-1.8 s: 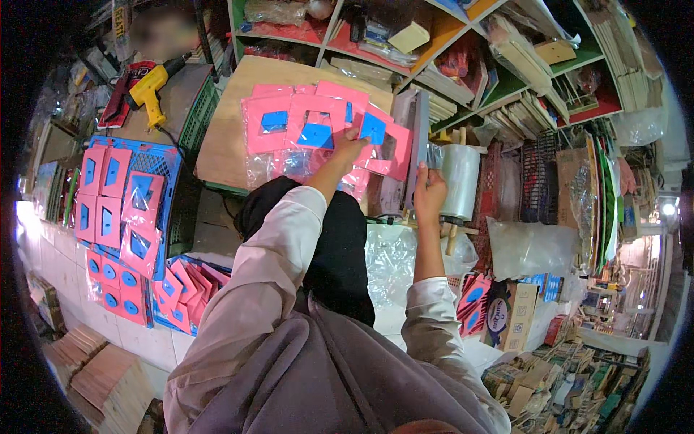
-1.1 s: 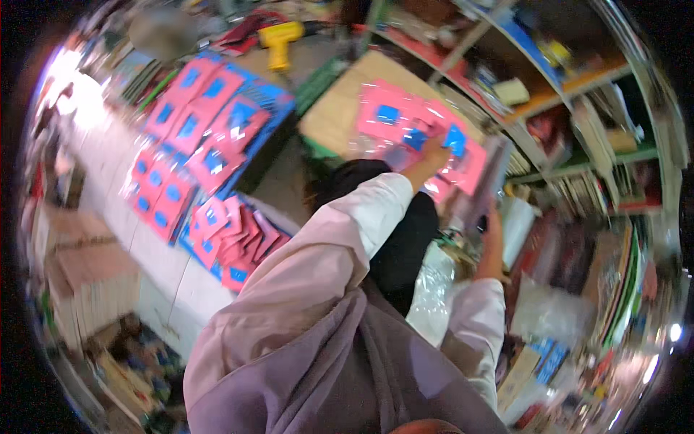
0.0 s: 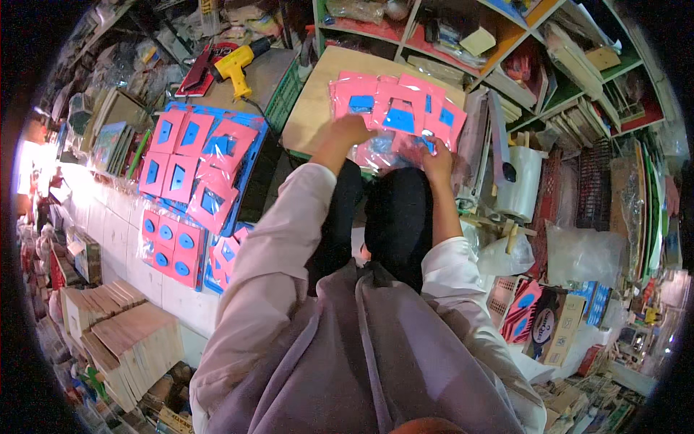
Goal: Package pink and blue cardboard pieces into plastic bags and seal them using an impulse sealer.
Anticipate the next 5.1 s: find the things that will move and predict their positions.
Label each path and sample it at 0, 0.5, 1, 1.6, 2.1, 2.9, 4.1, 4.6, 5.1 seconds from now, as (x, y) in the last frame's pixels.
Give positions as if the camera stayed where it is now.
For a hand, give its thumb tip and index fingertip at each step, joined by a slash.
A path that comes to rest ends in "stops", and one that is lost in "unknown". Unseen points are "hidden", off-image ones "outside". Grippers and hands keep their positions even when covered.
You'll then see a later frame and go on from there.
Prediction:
bagged pink card with blue shape: (400, 111) (403, 121) (415, 166) (452, 139) (454, 137) (455, 137) (211, 191) stops
bagged pink card with blue shape: (412, 146) (412, 146) (412, 146) (412, 146) (412, 146) (412, 146) (412, 146) (422, 138) (422, 135)
left hand: (371, 133)/(359, 127) (404, 130)/(406, 137) (413, 150)/(410, 160) (440, 130)/(436, 122) (443, 126)/(434, 118) (439, 142)/(436, 125) (211, 211)/(198, 216) (239, 181)/(203, 186) (403, 110)/(401, 105)
right hand: (422, 144)/(429, 138) (424, 124)/(419, 129) (453, 176)/(448, 154) (496, 188)/(502, 180) (514, 159)/(502, 167) (482, 161)/(483, 171) (426, 161)/(439, 151) (425, 156)/(441, 151) (454, 139)/(450, 132)

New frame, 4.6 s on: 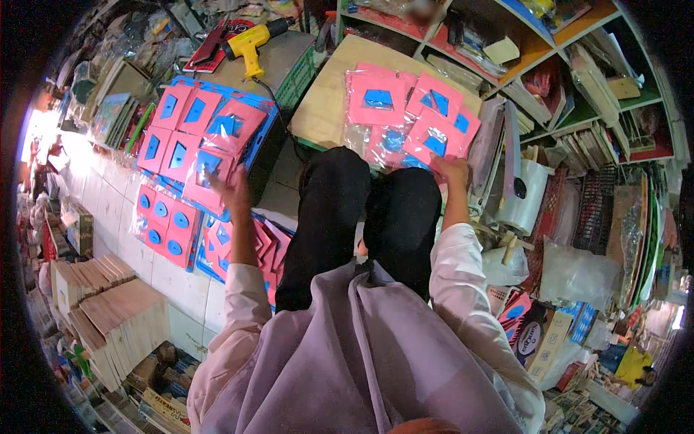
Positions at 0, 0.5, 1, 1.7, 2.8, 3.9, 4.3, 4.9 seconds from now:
bagged pink card with blue shape: (436, 141) (438, 140) (443, 158) (427, 160) (470, 140) (320, 88) (208, 161) (212, 166)
left hand: (242, 165)/(204, 167) (420, 111)/(418, 105) (410, 138)/(415, 135) (408, 144)/(411, 142) (458, 136)/(439, 130) (299, 102)/(299, 88) (203, 171)/(201, 173) (179, 163)/(170, 170)
right hand: (434, 158)/(450, 155) (468, 146)/(465, 139) (471, 188)/(467, 173) (480, 210)/(479, 205) (507, 167)/(498, 177) (479, 238)/(479, 243) (448, 230)/(455, 223) (422, 173)/(428, 166)

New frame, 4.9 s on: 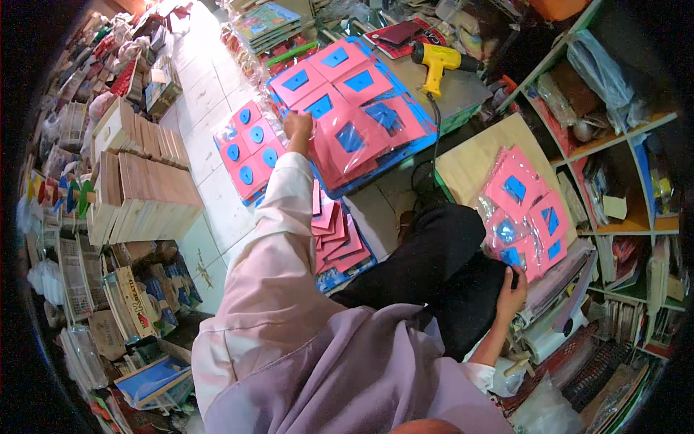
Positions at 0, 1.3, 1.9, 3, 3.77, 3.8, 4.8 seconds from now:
pink card with wide blue trapezoid: (321, 109) (452, 229) (479, 283) (483, 270) (486, 270) (487, 270) (484, 309)
pink card with narrow blue trapezoid: (362, 81) (362, 81) (362, 81) (372, 93) (387, 90) (389, 88) (496, 296)
left hand: (310, 111)/(296, 111) (438, 230)/(443, 221) (477, 289)/(487, 277) (360, 86)/(357, 88) (373, 80)/(374, 83) (373, 77)/(375, 80) (482, 275)/(496, 261)
right hand: (509, 270)/(515, 266) (528, 252)/(531, 243) (486, 284)/(499, 265) (489, 285)/(501, 267) (490, 284)/(503, 265) (490, 283)/(503, 265) (503, 305)/(506, 294)

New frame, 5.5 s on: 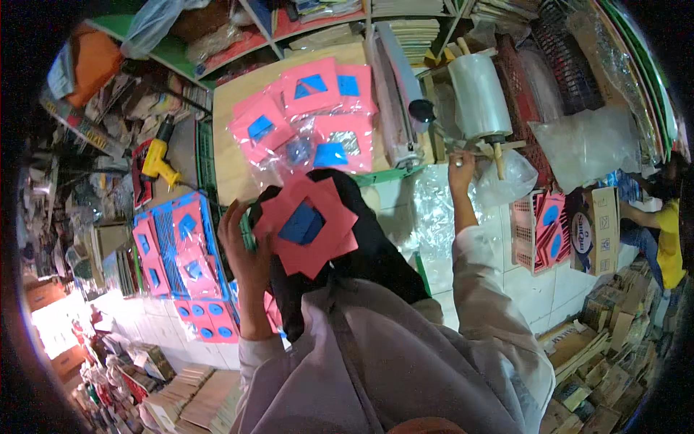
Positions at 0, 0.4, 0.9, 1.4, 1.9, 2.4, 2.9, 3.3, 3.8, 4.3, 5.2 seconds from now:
pink card with narrow blue trapezoid: (305, 222) (305, 222) (305, 222) (299, 228) (317, 227) (327, 211) (359, 160) (360, 118) (307, 90) stops
clear plastic film sleeve: (447, 136) (447, 114) (401, 132) (343, 101) (334, 105) (330, 107) (334, 102) (337, 101) (332, 101) (328, 104) (339, 109)
left hand: (268, 228)/(245, 207) (241, 205)/(219, 183) (385, 144)/(378, 118) (307, 111)/(310, 102) (302, 118)/(305, 110) (289, 119)/(302, 113) (296, 122)/(308, 107) (305, 135)/(311, 98) (295, 119)/(284, 101) (303, 101)/(304, 103) (294, 98)/(300, 95)
right hand: (449, 154)/(454, 153) (453, 138)/(454, 128) (410, 163)/(400, 157) (319, 210)/(292, 184) (323, 215)/(290, 193) (326, 192)/(321, 174) (384, 152)/(376, 154) (387, 120)/(380, 114) (335, 98)/(334, 91) (320, 103)/(319, 100) (464, 120)/(476, 118)

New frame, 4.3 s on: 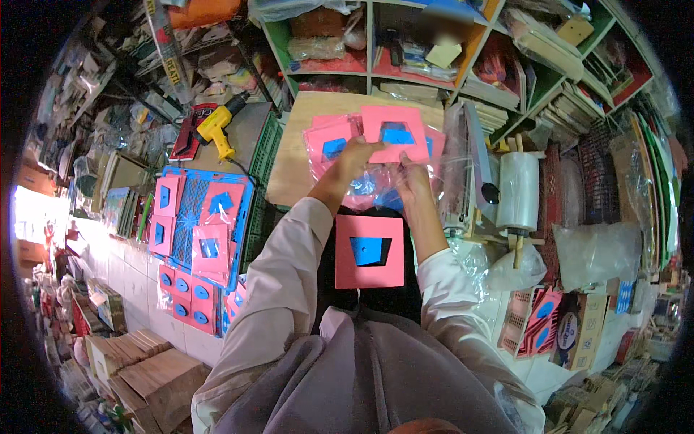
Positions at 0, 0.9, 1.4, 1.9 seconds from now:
pink card with narrow blue trapezoid: (395, 135) (394, 132) (437, 151) (432, 150)
clear plastic film sleeve: (406, 154) (408, 162) (440, 174) (435, 175)
left hand: (386, 142)/(384, 144) (377, 135)/(380, 135) (424, 157)/(425, 144) (420, 152)/(417, 147)
right hand: (401, 150)/(400, 148) (502, 208)/(511, 209) (521, 230)/(530, 228) (458, 169)/(459, 158)

